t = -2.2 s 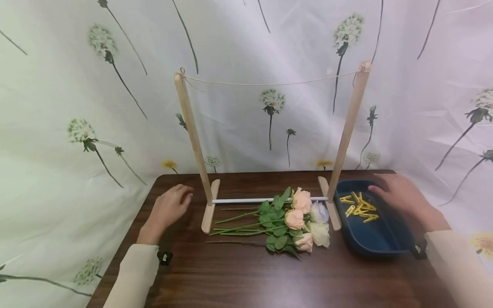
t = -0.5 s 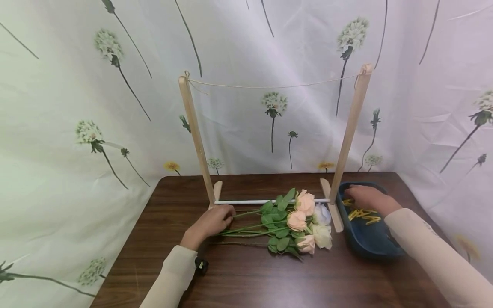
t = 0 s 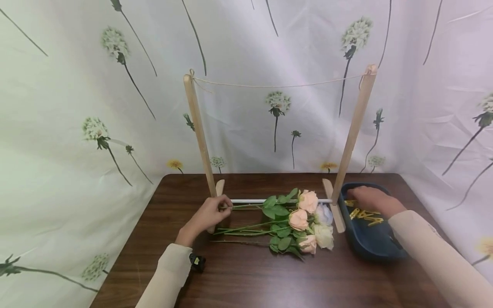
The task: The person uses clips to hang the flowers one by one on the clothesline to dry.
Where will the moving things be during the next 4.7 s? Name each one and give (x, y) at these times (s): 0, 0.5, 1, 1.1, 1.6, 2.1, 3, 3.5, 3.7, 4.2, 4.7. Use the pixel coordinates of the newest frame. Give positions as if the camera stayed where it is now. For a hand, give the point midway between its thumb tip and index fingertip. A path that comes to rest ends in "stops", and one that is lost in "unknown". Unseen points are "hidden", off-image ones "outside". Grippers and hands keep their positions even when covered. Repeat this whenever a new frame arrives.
peach rose with leafy green stem: (280, 204) (280, 200) (280, 195) (280, 194) (280, 185) (249, 171) (225, 149) (224, 143) stops
yellow clothespin: (350, 203) (353, 190) (360, 169) (362, 166) (372, 144) (358, 132) (270, 102) (238, 77) (226, 80) (216, 80) (212, 86)
left hand: (222, 208) (223, 192) (229, 177) (233, 176) (241, 165) (232, 144) (213, 111) (209, 103) stops
right hand: (341, 206) (342, 191) (350, 171) (351, 167) (360, 145) (348, 132) (261, 99) (229, 74) (219, 71) (207, 71) (203, 77)

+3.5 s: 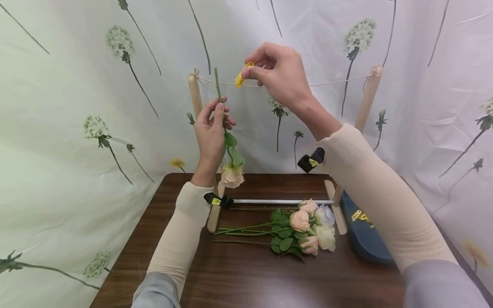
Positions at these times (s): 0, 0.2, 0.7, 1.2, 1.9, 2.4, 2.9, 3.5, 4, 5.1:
yellow clothespin: (243, 74) (231, 77) (221, 78) (217, 84) (218, 84) stops
left hand: (214, 101) (215, 100) (213, 100) (212, 100) (211, 102) (208, 104) (205, 122) (216, 158) (222, 181) (230, 218)
right hand: (235, 71) (225, 68) (213, 68) (209, 74) (212, 71) (239, 75) (276, 97) (325, 141) (349, 167) (355, 199)

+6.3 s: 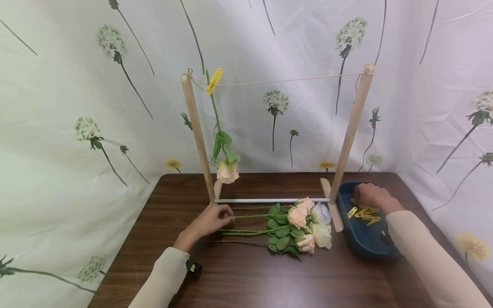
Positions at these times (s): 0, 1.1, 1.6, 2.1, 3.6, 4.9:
peach rose with green stem: (272, 215) (270, 207) (267, 203) (264, 192) (248, 152) (242, 141)
yellow clothespin: (355, 199) hidden (357, 168) hidden (309, 135) (251, 87)
left hand: (224, 218) (226, 190) (238, 184) (243, 170) (238, 121) (231, 106)
right hand: (347, 202) (349, 177) (344, 168) (342, 152) (294, 135) (240, 76)

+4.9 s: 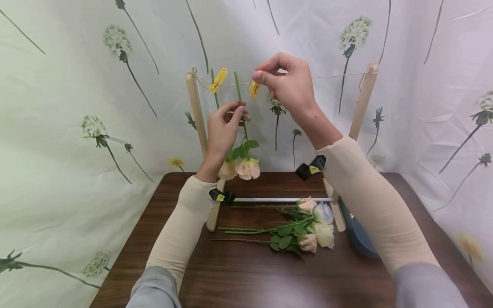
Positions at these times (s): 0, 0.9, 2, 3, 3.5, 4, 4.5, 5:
yellow clothespin: (255, 86) (239, 83) stops
left hand: (235, 105) (234, 104) (232, 106) (225, 128) (230, 161) (229, 184) (233, 201) (239, 224)
right hand: (245, 75) (229, 70) (238, 70) (301, 110) (330, 141) (348, 160) (346, 183) (344, 207)

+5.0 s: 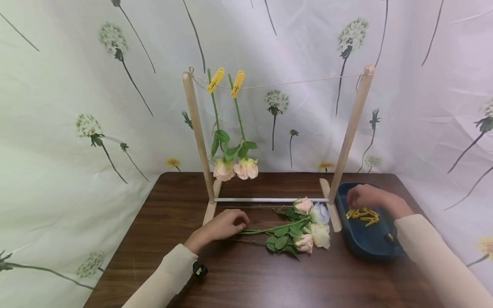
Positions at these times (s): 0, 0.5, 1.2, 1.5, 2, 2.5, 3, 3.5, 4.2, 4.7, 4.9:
peach rose with brown stem: (276, 244) (275, 245) (276, 239) (276, 238) (279, 237) (283, 235) (285, 229) (285, 221) (274, 196) (271, 175) (270, 170)
yellow clothespin: (350, 213) (351, 212) (349, 208) (350, 203) (350, 195) (349, 190) (351, 182) (354, 167) (352, 155) (328, 152) (317, 149)
left hand: (237, 224) (240, 243) (240, 230) (232, 226) (226, 220) (233, 209) (244, 191) (256, 187) (254, 160) (250, 142) (252, 137)
right hand: (340, 206) (342, 214) (342, 208) (340, 203) (339, 196) (338, 190) (340, 182) (342, 164) (341, 150) (319, 147) (309, 144)

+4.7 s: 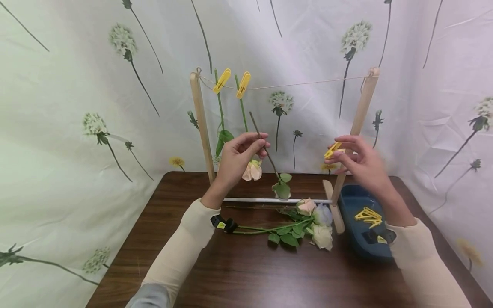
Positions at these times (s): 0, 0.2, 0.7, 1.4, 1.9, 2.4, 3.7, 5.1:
peach rose with brown stem: (277, 173) (276, 167) (271, 152) (264, 142) stops
yellow clothespin: (333, 151) (322, 148) (298, 141) (285, 126) (274, 94) (265, 82) stops
left hand: (255, 141) (257, 137) (257, 119) (255, 105) (253, 102) (252, 101) (251, 101) (242, 120)
right hand: (323, 147) (313, 143) (290, 137) (276, 122) (269, 86) (259, 72) (253, 76) (294, 93)

